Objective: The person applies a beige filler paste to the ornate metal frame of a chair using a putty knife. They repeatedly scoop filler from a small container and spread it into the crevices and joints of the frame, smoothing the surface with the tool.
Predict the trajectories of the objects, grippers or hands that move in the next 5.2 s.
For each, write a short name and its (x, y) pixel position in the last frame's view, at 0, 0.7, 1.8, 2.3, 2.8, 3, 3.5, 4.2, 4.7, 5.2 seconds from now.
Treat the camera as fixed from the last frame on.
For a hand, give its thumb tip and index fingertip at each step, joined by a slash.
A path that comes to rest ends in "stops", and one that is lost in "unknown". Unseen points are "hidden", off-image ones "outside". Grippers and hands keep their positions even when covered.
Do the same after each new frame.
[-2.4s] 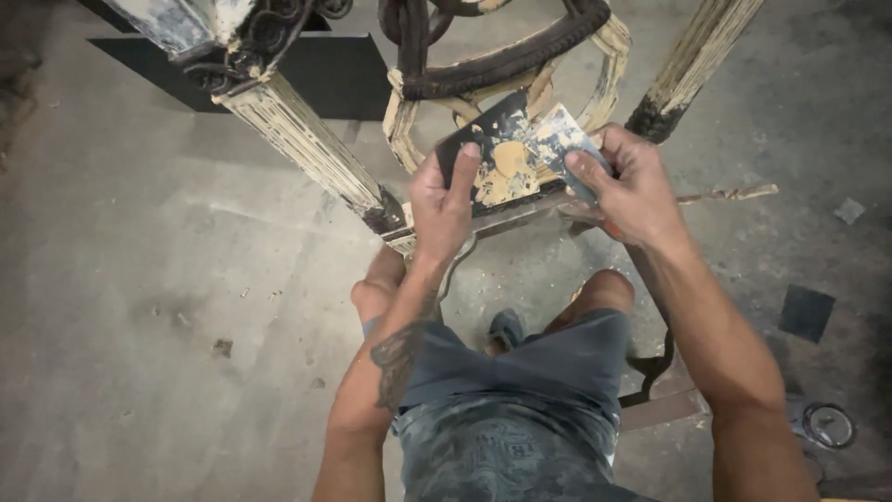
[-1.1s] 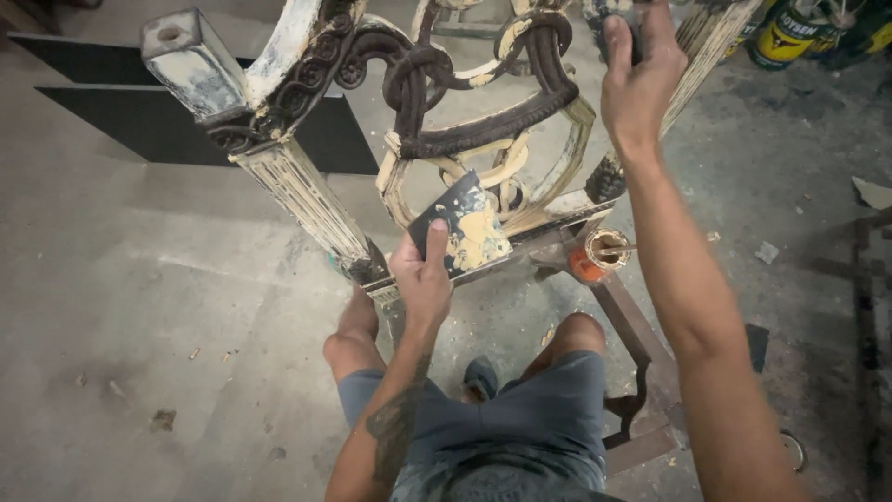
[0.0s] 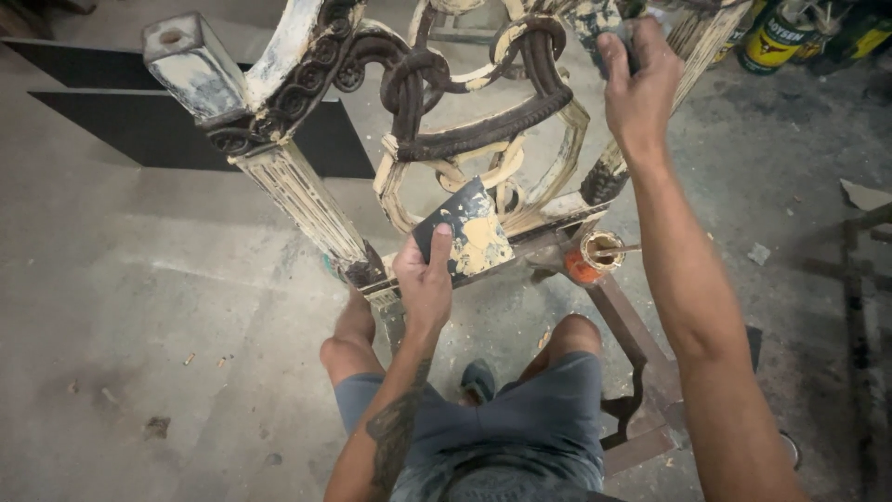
wide dark scraper plate with beige filler: (466, 230) (464, 243) (460, 283) (465, 253) (473, 251) (465, 257) (495, 271) (475, 238) (465, 256) (462, 268)
small paint-stained putty knife: (605, 35) (591, 115) (599, 51) (575, 208) (537, 264) (552, 228) (483, 228) (455, 205) (442, 221) (441, 231)
left hand: (442, 231)/(449, 247) (440, 232)/(442, 227) (442, 275)/(420, 274) (445, 243)/(441, 236) (454, 242)/(450, 235) (447, 246)/(448, 239) (482, 257)/(488, 257) (463, 235)/(465, 225) (443, 251)/(439, 278) (443, 260)/(443, 281)
right hand: (608, 34)/(617, 62) (599, 104)/(595, 110) (602, 39)/(612, 56) (585, 213)/(589, 218) (541, 262)/(536, 268) (547, 232)/(549, 237) (495, 258)/(497, 242) (538, 277)/(507, 262) (601, 120)/(584, 65) (607, 79)/(580, 8)

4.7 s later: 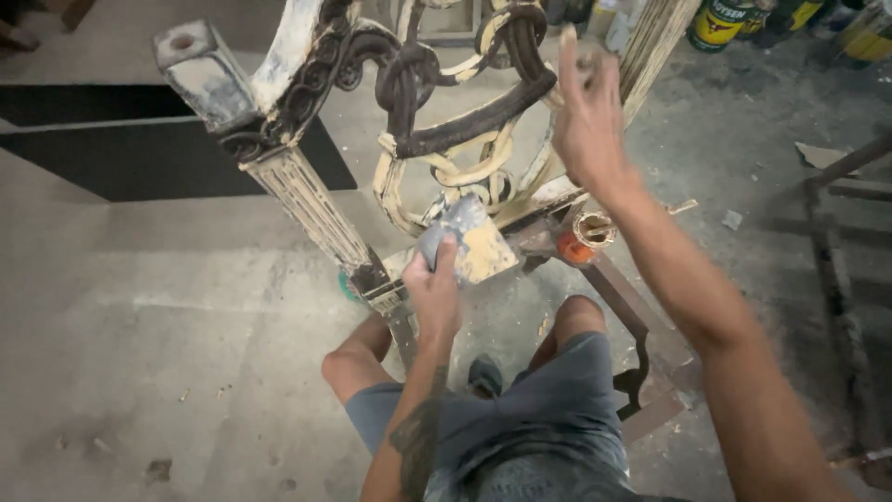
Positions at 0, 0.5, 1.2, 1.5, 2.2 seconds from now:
wide dark scraper plate with beige filler: (470, 241) (468, 253) (474, 255) (473, 258) (448, 224)
small paint-stained putty knife: (443, 209) (444, 220) (448, 222) (447, 225) (423, 196)
left hand: (448, 238)/(447, 265) (449, 248)/(451, 268) (455, 251)/(456, 269) (453, 252)/(451, 277) (436, 226)/(448, 230)
right hand: (584, 96)/(568, 42) (584, 57)/outside (589, 53)/outside (580, 40)/outside (534, 255)/(503, 244)

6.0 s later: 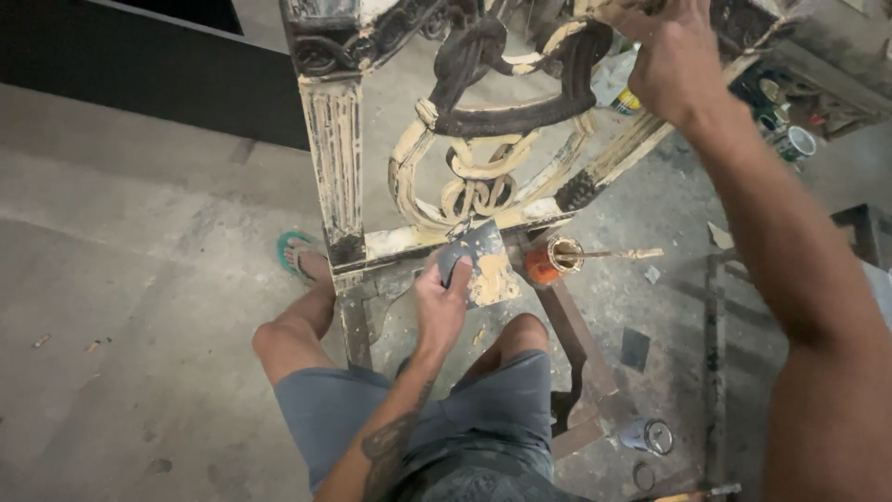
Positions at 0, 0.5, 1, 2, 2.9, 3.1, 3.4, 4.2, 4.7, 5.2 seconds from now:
wide dark scraper plate with beige filler: (479, 265) (476, 265) (474, 265) (474, 272) (462, 278) (469, 278) (478, 278) (491, 260) (548, 258) (523, 272)
small paint-stained putty knife: (461, 230) (459, 230) (456, 231) (455, 236) (442, 244) (452, 243) (462, 241) (474, 206) (643, 71) (652, 23)
left hand: (467, 258)/(466, 268) (464, 258)/(473, 272) (461, 259)/(462, 246) (463, 267)/(459, 292) (449, 272)/(452, 284) (458, 273)/(455, 297) (465, 273)/(455, 303) (473, 253)/(479, 259) (534, 242)/(542, 223) (512, 260)/(490, 250)
right hand: (654, 44)/(606, 8) (658, 17)/outside unknown

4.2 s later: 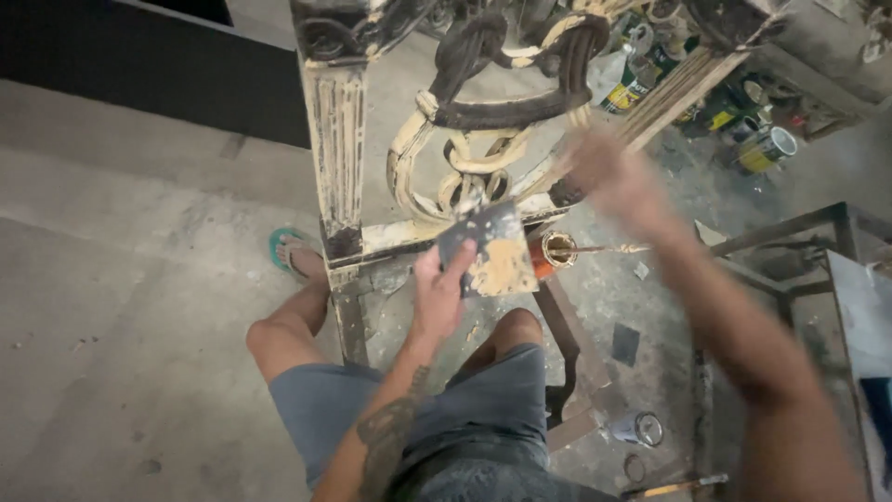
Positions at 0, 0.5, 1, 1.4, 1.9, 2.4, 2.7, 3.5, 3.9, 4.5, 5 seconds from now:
wide dark scraper plate with beige filler: (489, 252) (545, 250) (519, 266) (519, 270) (521, 272) (520, 275) (517, 275) (511, 278) stops
small paint-stained putty knife: (472, 199) (638, 67) (646, 21) (653, 24) (646, 37) (647, 47) (641, 44) (685, 43) (661, 50) (648, 24) (659, 3)
left hand: (471, 245)/(476, 252) (532, 234)/(539, 216) (509, 253)/(487, 244) (509, 258)/(499, 268) (511, 260)/(512, 262) (509, 262)/(507, 269) (507, 261)/(501, 270) (500, 266)/(480, 263) (498, 266)/(496, 273) (492, 262)/(479, 264) (494, 264)/(488, 277)
right hand: (574, 166)/(577, 136) (638, 91)/(640, 97) (645, 21)/(657, 47) (655, 23)/(653, 40) (641, 36)/(641, 49) (642, 40)/(631, 66) (641, 43)/(645, 83) (685, 45)/(670, 56) (661, 53)/(653, 95) (638, 26)/(638, 53) (655, 6)/(642, 14)

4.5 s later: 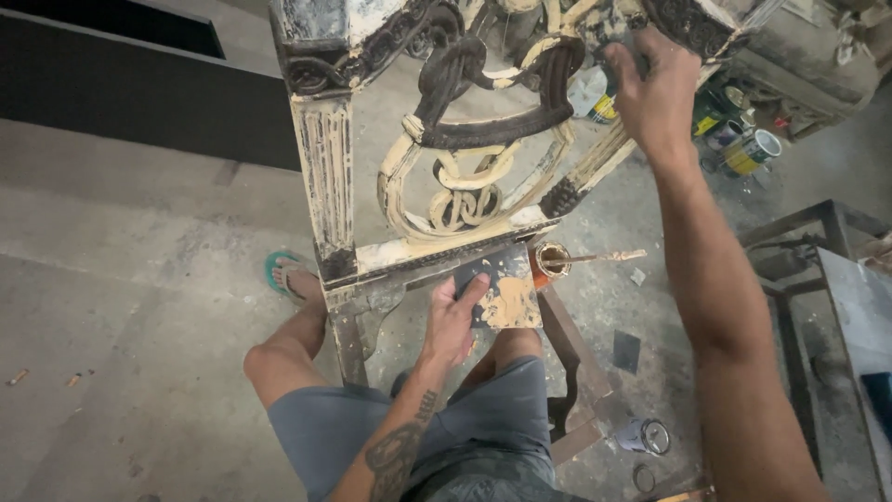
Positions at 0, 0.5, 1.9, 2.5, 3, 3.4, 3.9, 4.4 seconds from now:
wide dark scraper plate with beige filler: (499, 287) (499, 288) (500, 293) (462, 250) (465, 237) (470, 216) (467, 180) (397, 166)
small paint-stained putty knife: (622, 42) (630, 23) (611, 27) (525, 271) (534, 247) (520, 249) (521, 228) (565, 71)
left hand: (485, 275)/(473, 278) (487, 277)/(482, 290) (490, 281)/(492, 285) (451, 251)/(445, 248) (452, 233)/(452, 239) (465, 226)/(469, 259) (459, 195)/(460, 214) (365, 180)/(356, 168)
right hand: (613, 44)/(615, 70) (626, 26)/(615, 34) (605, 21)/(619, 59) (530, 264)/(535, 269) (533, 251)/(535, 260) (514, 265)/(507, 242) (505, 239)/(507, 214) (526, 92)/(568, 58)

